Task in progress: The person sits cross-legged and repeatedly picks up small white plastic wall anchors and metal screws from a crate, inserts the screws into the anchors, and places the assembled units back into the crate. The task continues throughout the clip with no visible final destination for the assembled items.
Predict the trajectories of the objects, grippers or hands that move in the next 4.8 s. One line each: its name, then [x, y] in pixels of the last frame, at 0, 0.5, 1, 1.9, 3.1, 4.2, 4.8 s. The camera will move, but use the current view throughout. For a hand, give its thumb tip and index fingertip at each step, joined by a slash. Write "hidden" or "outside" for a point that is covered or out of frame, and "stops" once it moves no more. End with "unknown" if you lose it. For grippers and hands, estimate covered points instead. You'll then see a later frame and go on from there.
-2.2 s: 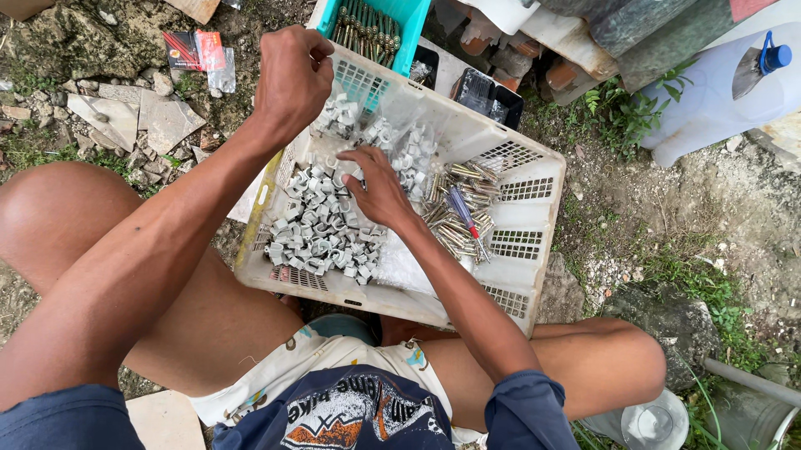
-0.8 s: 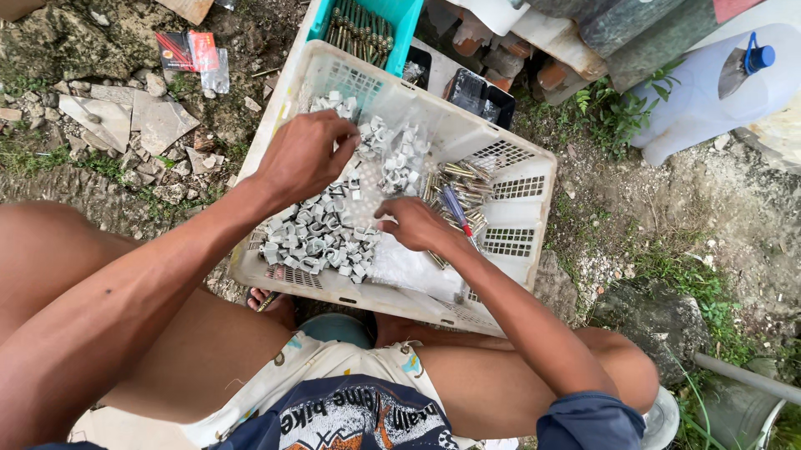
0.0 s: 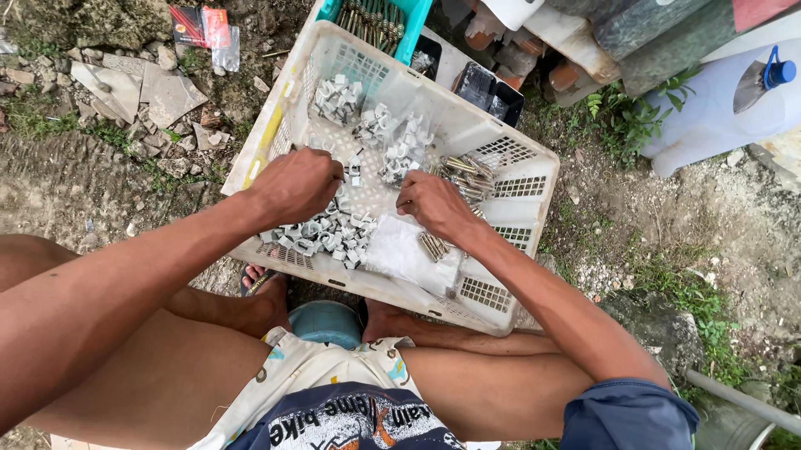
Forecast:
small clear plastic bag: hidden [390, 230] [364, 188] [363, 175] [343, 160] [308, 162] [322, 139]
left hand: [330, 186]/[330, 189] [333, 183]/[333, 183] [354, 189]/[351, 190] [357, 174]/[361, 149] [338, 138]/[348, 106] [322, 124]/[322, 125] [307, 115]/[323, 122]
right hand: [398, 211]/[401, 210] [383, 222]/[384, 216] [357, 158]/[355, 148] [361, 163]/[377, 114] [349, 156]/[367, 117] [331, 199]/[332, 185] [346, 207]/[344, 202]

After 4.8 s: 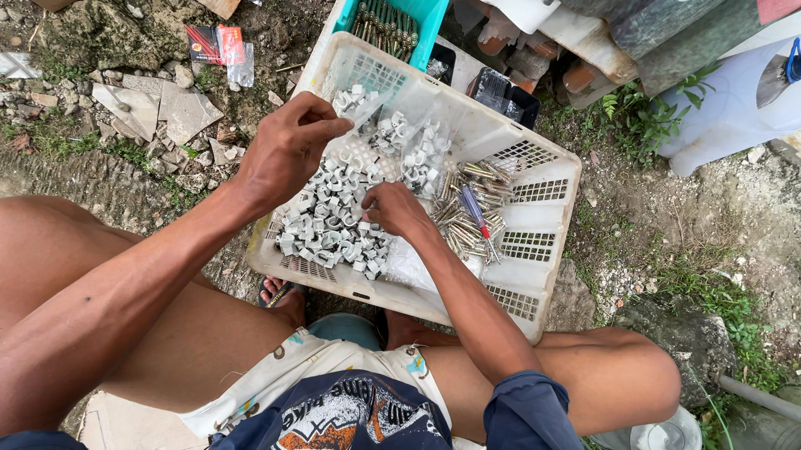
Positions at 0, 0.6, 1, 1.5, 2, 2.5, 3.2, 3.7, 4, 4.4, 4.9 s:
small clear plastic bag: [347, 150] [355, 163] [367, 176] [368, 176] [368, 183] [365, 180] [358, 173] [358, 164] [358, 164] [358, 168] [371, 149]
white cable clip with nail: [370, 210] [371, 185] [382, 155] [374, 151] [368, 157] [373, 152] [368, 149] [376, 146] [378, 145] [370, 151] hidden
left hand: [331, 126]/[348, 133] [335, 148]/[351, 151] [338, 158]/[359, 162] [340, 162]/[358, 165] [339, 165]/[359, 172] [345, 169]/[357, 174] [354, 149]/[354, 151] [355, 143]/[349, 140] [352, 145]/[349, 142] [351, 146]/[352, 148] [347, 139]/[352, 141]
right hand: [365, 217]/[363, 212] [375, 188]/[367, 180] [387, 157]/[383, 149] [379, 153]/[373, 151] [371, 155]/[367, 154] [374, 151]/[373, 142] [370, 172]/[365, 139] [368, 165]/[375, 132] [366, 165]/[374, 132] [372, 153]/[366, 148] [405, 127]/[403, 119]

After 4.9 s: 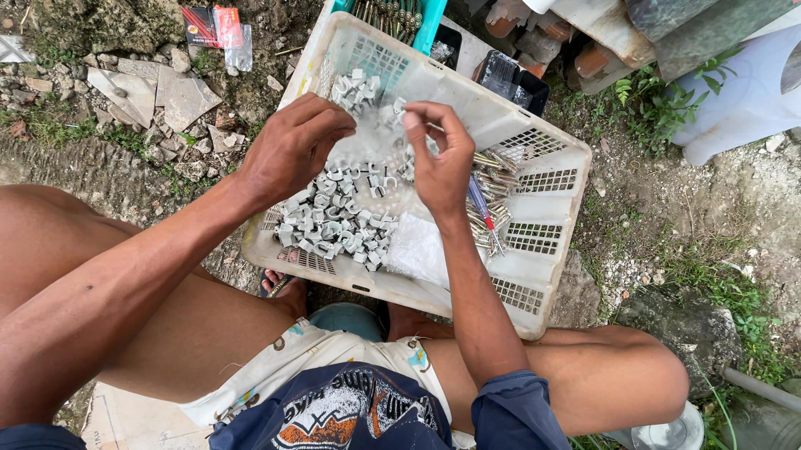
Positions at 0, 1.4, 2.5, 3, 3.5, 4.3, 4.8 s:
white cable clip with nail: hidden hidden [374, 196] [386, 151] [393, 119] hidden hidden
left hand: [345, 127]/[350, 130] [330, 132]/[346, 136] [335, 127]/[349, 130] [333, 129]/[346, 133] [336, 141]/[354, 142] [338, 133]/[350, 139] [338, 133]/[349, 138]
right hand: [407, 114]/[405, 106] [384, 128]/[385, 110] [373, 206]/[370, 193] [395, 157]/[388, 138] [401, 128]/[397, 107] [359, 206]/[356, 194] [370, 178]/[368, 187]

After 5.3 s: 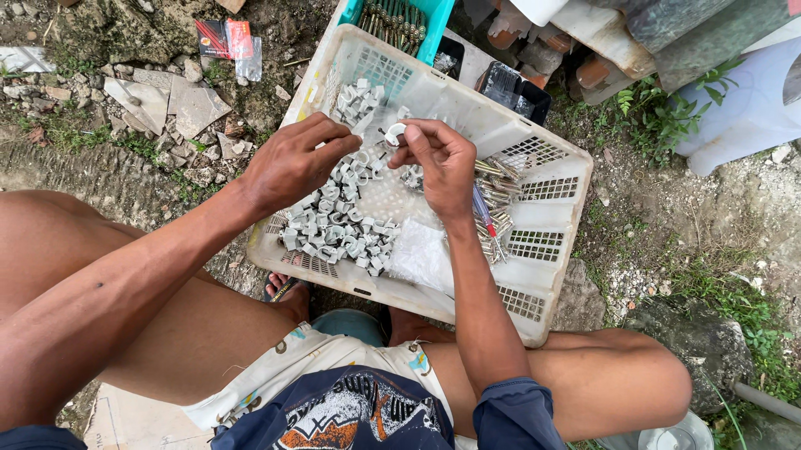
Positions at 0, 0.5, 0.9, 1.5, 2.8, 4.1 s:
white cable clip with nail: [394, 132] [368, 127] hidden hidden hidden hidden
white cable clip with nail: hidden hidden hidden [372, 198] [396, 127] hidden
right hand: [409, 131]/[400, 123] [395, 128]/[395, 117] [380, 183]/[364, 160] [372, 204]/[370, 190] [400, 131]/[395, 133] [389, 139]/[378, 130]

